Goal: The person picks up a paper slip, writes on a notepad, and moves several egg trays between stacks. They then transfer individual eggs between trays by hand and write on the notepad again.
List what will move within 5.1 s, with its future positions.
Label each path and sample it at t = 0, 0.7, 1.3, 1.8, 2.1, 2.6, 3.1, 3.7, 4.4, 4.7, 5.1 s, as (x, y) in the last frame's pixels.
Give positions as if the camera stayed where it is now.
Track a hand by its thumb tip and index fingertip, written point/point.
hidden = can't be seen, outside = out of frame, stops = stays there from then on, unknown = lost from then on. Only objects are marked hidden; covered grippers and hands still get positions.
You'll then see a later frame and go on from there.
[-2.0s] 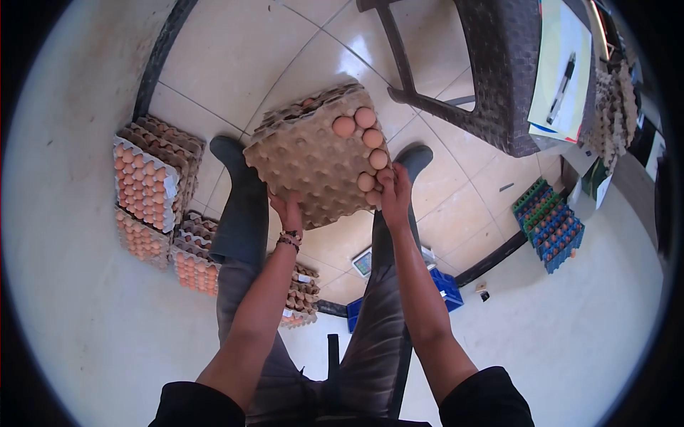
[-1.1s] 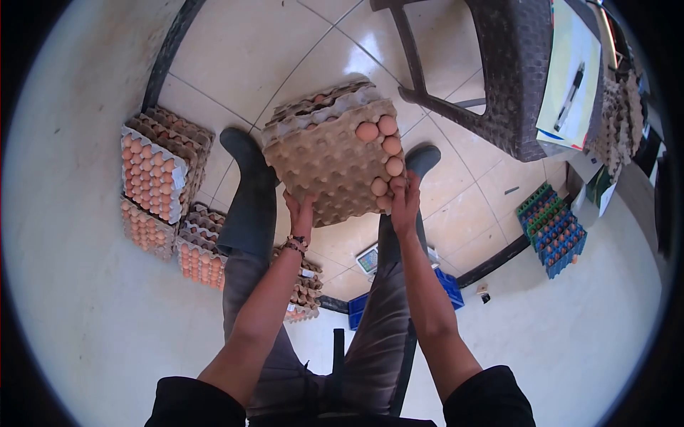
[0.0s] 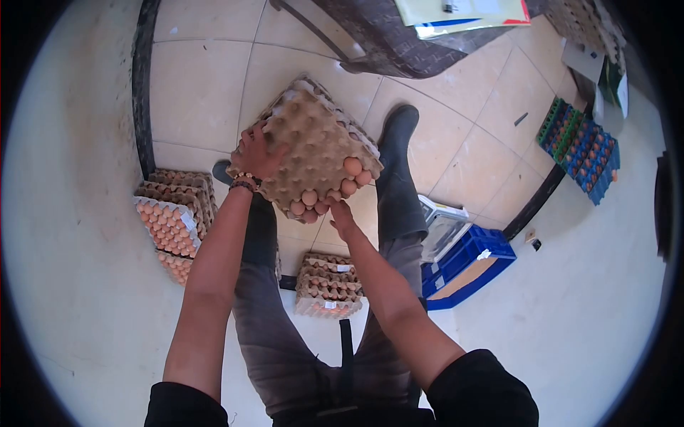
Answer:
left hand: (287, 148)/(263, 122) (543, 310)/(538, 288) outside unknown
right hand: (324, 200)/(328, 197) (449, 202)/(454, 194) (465, 304)/(479, 272) (376, 357)/(376, 321) (490, 291)/(496, 249) (526, 204)/(522, 179) (591, 208)/(588, 176) (641, 146)/(634, 122) unknown

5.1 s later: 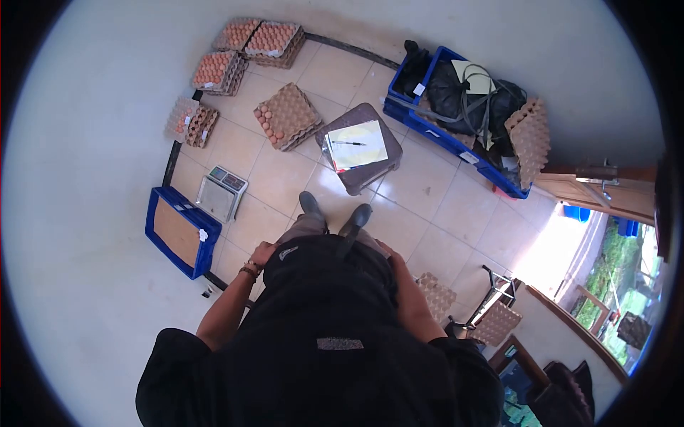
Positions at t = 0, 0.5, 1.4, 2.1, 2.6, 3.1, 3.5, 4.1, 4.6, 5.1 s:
black and clear pen: (349, 143) (349, 143) (373, 149) (360, 143) (361, 135) (354, 152) (359, 145) stops
left hand: (281, 248)/(278, 247) (297, 226)/(295, 221) (331, 128)/(323, 114) (338, 133)/(331, 120) stops
right hand: (375, 249)/(371, 254) (368, 175)/(370, 169) (371, 149)/(369, 148) (347, 142)/(351, 140) (349, 136)/(349, 136) (341, 152)/(344, 148) (347, 144)/(349, 140) stops

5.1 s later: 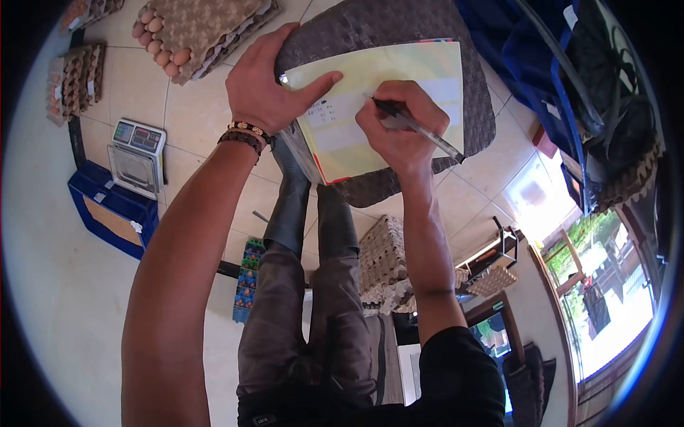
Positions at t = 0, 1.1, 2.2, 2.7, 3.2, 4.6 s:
black and clear pen: (415, 126) (417, 128) (422, 127) (422, 130) (425, 129) (432, 118)

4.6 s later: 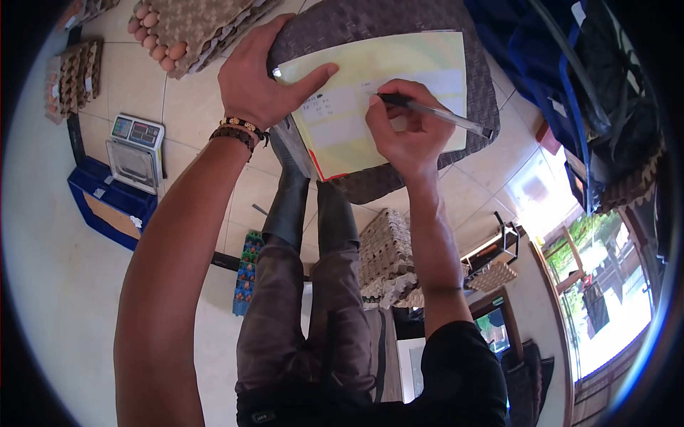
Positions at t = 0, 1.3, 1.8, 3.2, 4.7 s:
black and clear pen: (433, 113) (424, 118) (430, 125) (420, 133) (422, 132)

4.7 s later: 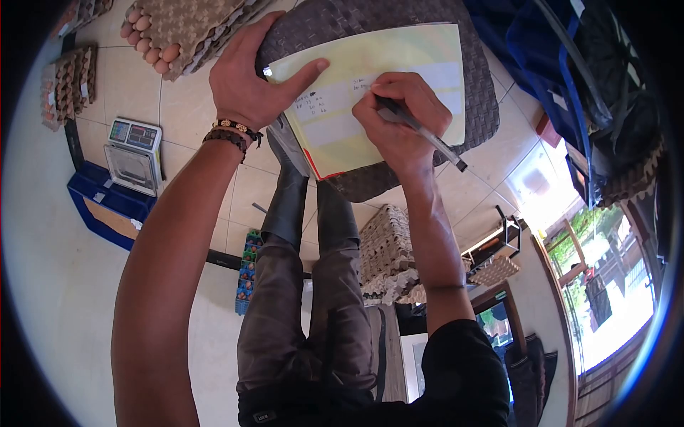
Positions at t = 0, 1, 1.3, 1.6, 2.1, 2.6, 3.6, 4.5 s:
black and clear pen: (419, 128) (426, 133) (424, 131) (422, 130) (421, 131) (423, 133) (449, 127) (353, 167)
right hand: (372, 93)/(381, 91) (380, 95)/(389, 94) (376, 94)/(386, 92) (376, 94)/(384, 92) (376, 93)/(384, 91) (378, 92)/(385, 92) (393, 85)/(409, 85) (339, 145)/(353, 137)

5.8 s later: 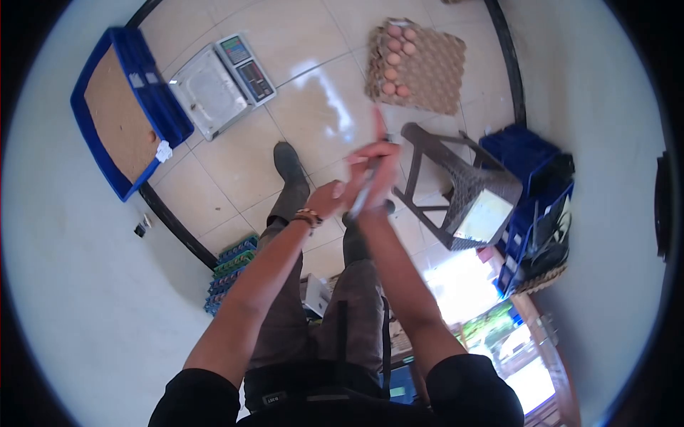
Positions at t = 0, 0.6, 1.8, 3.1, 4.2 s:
black and clear pen: (369, 178) (492, 270) (497, 230) (493, 228) (502, 223)
left hand: (346, 194)/(339, 184) (374, 210)/(378, 188) (482, 221)/(498, 204) unknown
right hand: (345, 159)/(365, 152) (498, 255)/(501, 250) (493, 221)/(497, 220) (487, 218)/(492, 216) (495, 216)/(498, 213)

